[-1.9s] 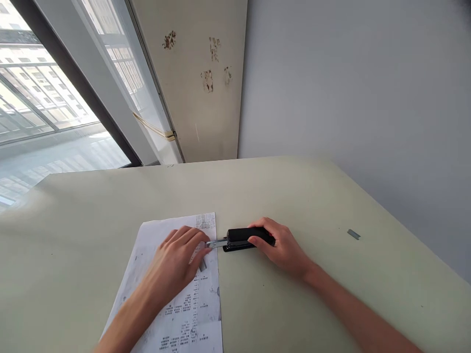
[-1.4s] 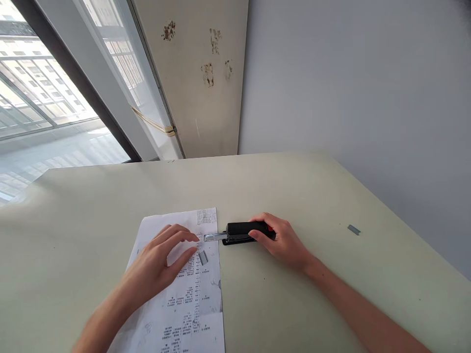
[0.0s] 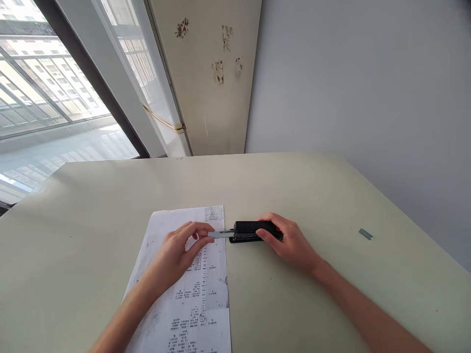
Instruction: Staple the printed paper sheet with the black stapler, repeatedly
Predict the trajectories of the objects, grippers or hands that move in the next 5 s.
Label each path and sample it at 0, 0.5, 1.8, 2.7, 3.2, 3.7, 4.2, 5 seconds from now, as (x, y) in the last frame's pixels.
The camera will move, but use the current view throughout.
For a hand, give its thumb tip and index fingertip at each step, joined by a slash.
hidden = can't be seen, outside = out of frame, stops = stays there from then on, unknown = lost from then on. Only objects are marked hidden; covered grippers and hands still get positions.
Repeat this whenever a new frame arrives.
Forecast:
black stapler: (252, 230) (252, 231) (254, 241) (252, 255) (250, 257) (252, 259) (261, 231) (264, 228)
printed paper sheet: (185, 280) (185, 280) (185, 280) (185, 280) (185, 280) (172, 291) (166, 299) (180, 308)
strip of staples: (214, 234) (218, 235) (228, 253) hidden hidden hidden hidden hidden
left hand: (209, 236)/(213, 232) (212, 235)/(215, 234) (224, 256)/(225, 254) (240, 269)/(233, 265) (240, 269)/(233, 265) (185, 213)/(182, 210) (184, 218)/(178, 221) (200, 225)/(193, 235)
right hand: (257, 229)/(257, 229) (258, 230)/(257, 229) (263, 223)/(257, 235) (265, 227)/(252, 238) (258, 237)/(250, 243) (253, 266)/(252, 251) (262, 236)/(265, 228) (263, 234)/(266, 225)

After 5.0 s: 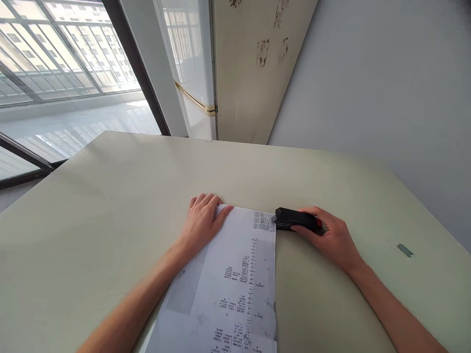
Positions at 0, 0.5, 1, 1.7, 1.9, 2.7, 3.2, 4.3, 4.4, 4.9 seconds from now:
black stapler: (297, 220) (296, 218) (297, 216) (297, 215) (298, 215) (299, 224) (294, 225) (282, 227) stops
right hand: (294, 225)/(297, 218) (295, 223)/(295, 212) (296, 222)/(296, 212) (297, 221)/(299, 212) (298, 221)/(299, 212) (297, 229)/(298, 220) (290, 201)/(281, 192) (270, 199)/(264, 199) stops

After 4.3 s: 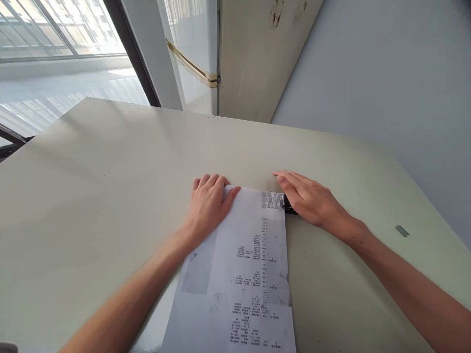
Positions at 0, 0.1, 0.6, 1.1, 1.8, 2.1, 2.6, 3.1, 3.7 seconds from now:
black stapler: (291, 207) (291, 207) (288, 209) (330, 206) (303, 203) (306, 203) (307, 203) (317, 199) (317, 199)
printed paper sheet: (237, 259) (237, 259) (238, 259) (236, 260) (229, 253) (227, 250) (228, 256) (247, 265) (262, 265)
left hand: (237, 187)/(230, 193) (237, 187)/(230, 194) (237, 188)/(230, 193) (236, 187)/(230, 193) (227, 183)/(224, 188) (220, 181)/(217, 185) (222, 178)/(216, 185) (239, 187)/(232, 194) (250, 191)/(241, 200)
right hand: (281, 178)/(271, 179) (281, 178)/(272, 179) (281, 181)/(271, 181) (274, 185)/(268, 176) (307, 185)/(288, 188) (323, 190)/(302, 195) (323, 196)/(306, 196) (319, 219)/(304, 216) (310, 220)/(310, 229)

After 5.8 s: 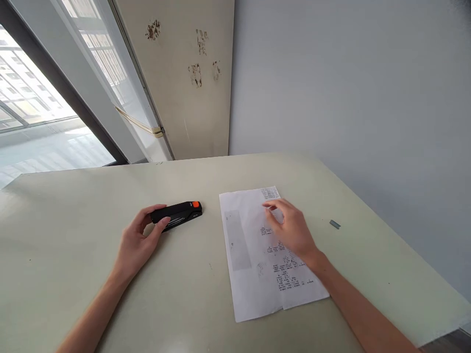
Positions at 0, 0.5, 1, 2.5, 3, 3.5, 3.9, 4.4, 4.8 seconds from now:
black stapler: (176, 214) (186, 222) (204, 230) (206, 249) (206, 256) (211, 252) (240, 224) (225, 234) (216, 237)
printed paper sheet: (265, 248) (270, 222) (274, 226) (266, 226) stops
strip of staples: hidden hidden hidden hidden hidden hidden (191, 244) (208, 262) (218, 269)
left hand: (170, 217)/(166, 208) (180, 226)/(177, 217) (197, 235)/(197, 226) (156, 218)/(172, 232) (169, 220)/(188, 226) (179, 226)/(189, 226) (188, 230)/(203, 232) (200, 238)/(225, 251) (205, 242)/(235, 261)
right hand: (267, 210)/(263, 205) (268, 210)/(263, 199) (266, 212)/(257, 205) (221, 259)/(215, 247) (219, 249)/(209, 257) (226, 242)/(217, 255) (244, 230)/(249, 222) (233, 244)/(234, 234) (220, 279)/(212, 259)

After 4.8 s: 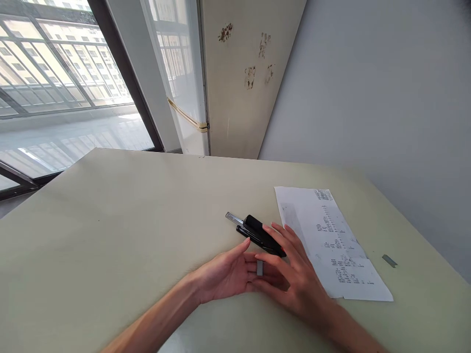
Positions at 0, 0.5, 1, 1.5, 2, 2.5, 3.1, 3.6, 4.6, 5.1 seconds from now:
black stapler: (259, 234) (259, 234) (259, 234) (263, 236) (262, 238) (244, 231) (197, 177) (199, 171) stops
strip of staples: (260, 268) (316, 218) (320, 218) (324, 218) stops
left hand: (250, 238)/(281, 265) (246, 233)/(277, 258) (211, 216)/(214, 234) (229, 235)/(221, 209) (240, 245)/(235, 221) (235, 236)/(229, 215) (194, 184)/(185, 175) (191, 184)/(177, 171) (212, 223)/(216, 225) (213, 224)/(216, 225)
right hand: (259, 278)/(256, 256) (313, 223)/(312, 216) (317, 225)/(312, 221) (287, 256)/(281, 243) (282, 259)/(274, 237) (282, 258)/(272, 234) (280, 255)/(270, 235) (280, 254)/(269, 240) (280, 252)/(270, 249) (279, 253)/(269, 249)

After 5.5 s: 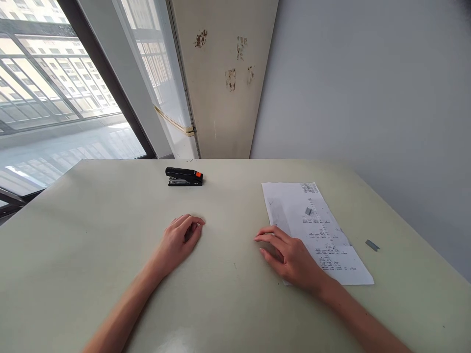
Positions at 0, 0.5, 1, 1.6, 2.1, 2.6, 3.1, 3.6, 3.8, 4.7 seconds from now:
black stapler: (184, 176) (184, 176) (184, 176) (184, 176) (184, 176) (184, 176) (188, 175) (189, 172) (208, 175) (264, 228)
printed paper sheet: (309, 228) (258, 256) (213, 253) (161, 249) stops
left hand: (200, 227)/(204, 227) (217, 242)/(222, 222) (185, 240)/(185, 210) (151, 215)/(141, 203) (149, 215)/(144, 203) (161, 202)/(158, 187) (188, 176)/(187, 169) (189, 174)/(188, 167) (208, 179)/(207, 171) (265, 233)/(261, 219)
right hand: (264, 251)/(255, 245) (241, 345)/(219, 325) (272, 245)/(266, 248) (265, 253)/(258, 256) (262, 254)/(256, 258) (260, 255)/(255, 260) (261, 253)/(254, 258) (260, 253)/(254, 257) (261, 251)/(255, 255) (287, 218)/(276, 217)

